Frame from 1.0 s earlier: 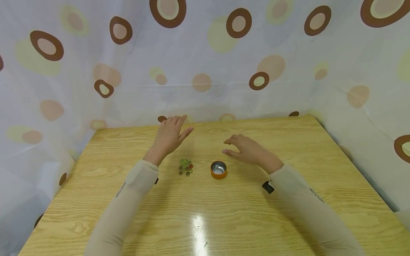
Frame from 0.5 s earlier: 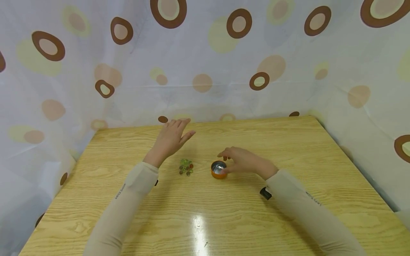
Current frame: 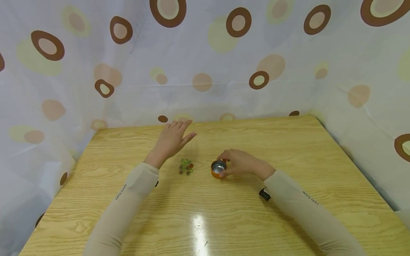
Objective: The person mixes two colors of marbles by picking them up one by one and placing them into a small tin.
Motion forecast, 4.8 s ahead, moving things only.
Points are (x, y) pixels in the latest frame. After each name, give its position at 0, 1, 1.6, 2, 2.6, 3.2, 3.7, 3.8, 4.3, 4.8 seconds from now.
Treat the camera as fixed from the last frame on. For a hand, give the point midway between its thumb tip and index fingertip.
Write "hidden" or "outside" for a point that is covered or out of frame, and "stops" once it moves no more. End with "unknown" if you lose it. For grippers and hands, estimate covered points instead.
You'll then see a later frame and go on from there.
green glass marble: (183, 161) (183, 161) (183, 161) (183, 160) (183, 160) (183, 158) (189, 156) (193, 156) (209, 160) (217, 163)
left hand: (199, 128) (194, 148) (189, 158) (189, 159) (190, 159) (189, 156) (196, 157) (199, 157) (214, 161) (222, 163)

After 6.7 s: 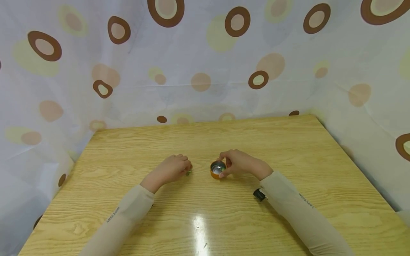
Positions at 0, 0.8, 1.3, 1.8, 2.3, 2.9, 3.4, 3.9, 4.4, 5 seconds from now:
dark green glass marble: (188, 174) (188, 173) (191, 169) (204, 164) (214, 164) hidden hidden hidden hidden hidden
yellow-green glass marble: (190, 171) (190, 171) (194, 168) hidden hidden hidden (209, 160) (213, 156) stops
left hand: (193, 170) (193, 172) (195, 170) (209, 165) (219, 164) (214, 160) (211, 157) (217, 155) stops

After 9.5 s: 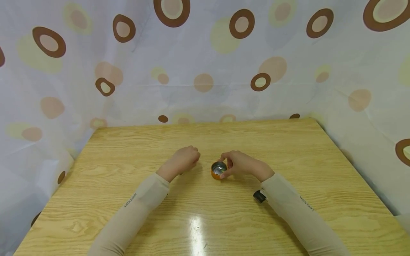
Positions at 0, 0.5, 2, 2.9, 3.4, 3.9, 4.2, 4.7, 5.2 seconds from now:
red glass marble: (197, 161) (209, 164) hidden hidden hidden hidden hidden hidden hidden
green glass marble: hidden hidden (193, 161) (193, 161) (193, 160) (198, 158) (204, 158) (213, 163) (217, 165)
left hand: (201, 161) (213, 162) (204, 151) (199, 159) (199, 158) (204, 157) (210, 159) (218, 163) (219, 167)

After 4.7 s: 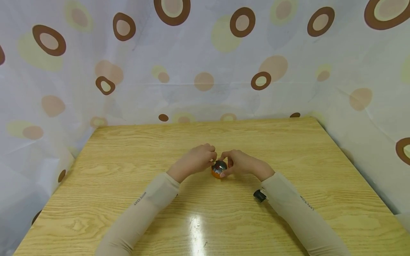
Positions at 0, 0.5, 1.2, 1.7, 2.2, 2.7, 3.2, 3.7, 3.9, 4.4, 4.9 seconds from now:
yellow-green glass marble: (188, 161) (188, 161) (188, 161) (188, 161) (188, 161) (189, 159) (188, 159) (191, 156) (194, 156) (210, 161) (218, 164)
left hand: (218, 162) (220, 165) (210, 159) (197, 156) (192, 156) (193, 157) (193, 157) (196, 158) (200, 157) (214, 161) (221, 166)

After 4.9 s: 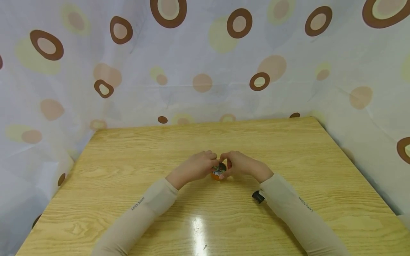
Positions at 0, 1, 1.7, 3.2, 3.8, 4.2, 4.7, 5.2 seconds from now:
dark green glass marble: (187, 170) (187, 170) (187, 170) hidden (211, 165) (216, 167) (215, 167) hidden
left hand: (219, 168) (207, 159) (195, 160) unknown

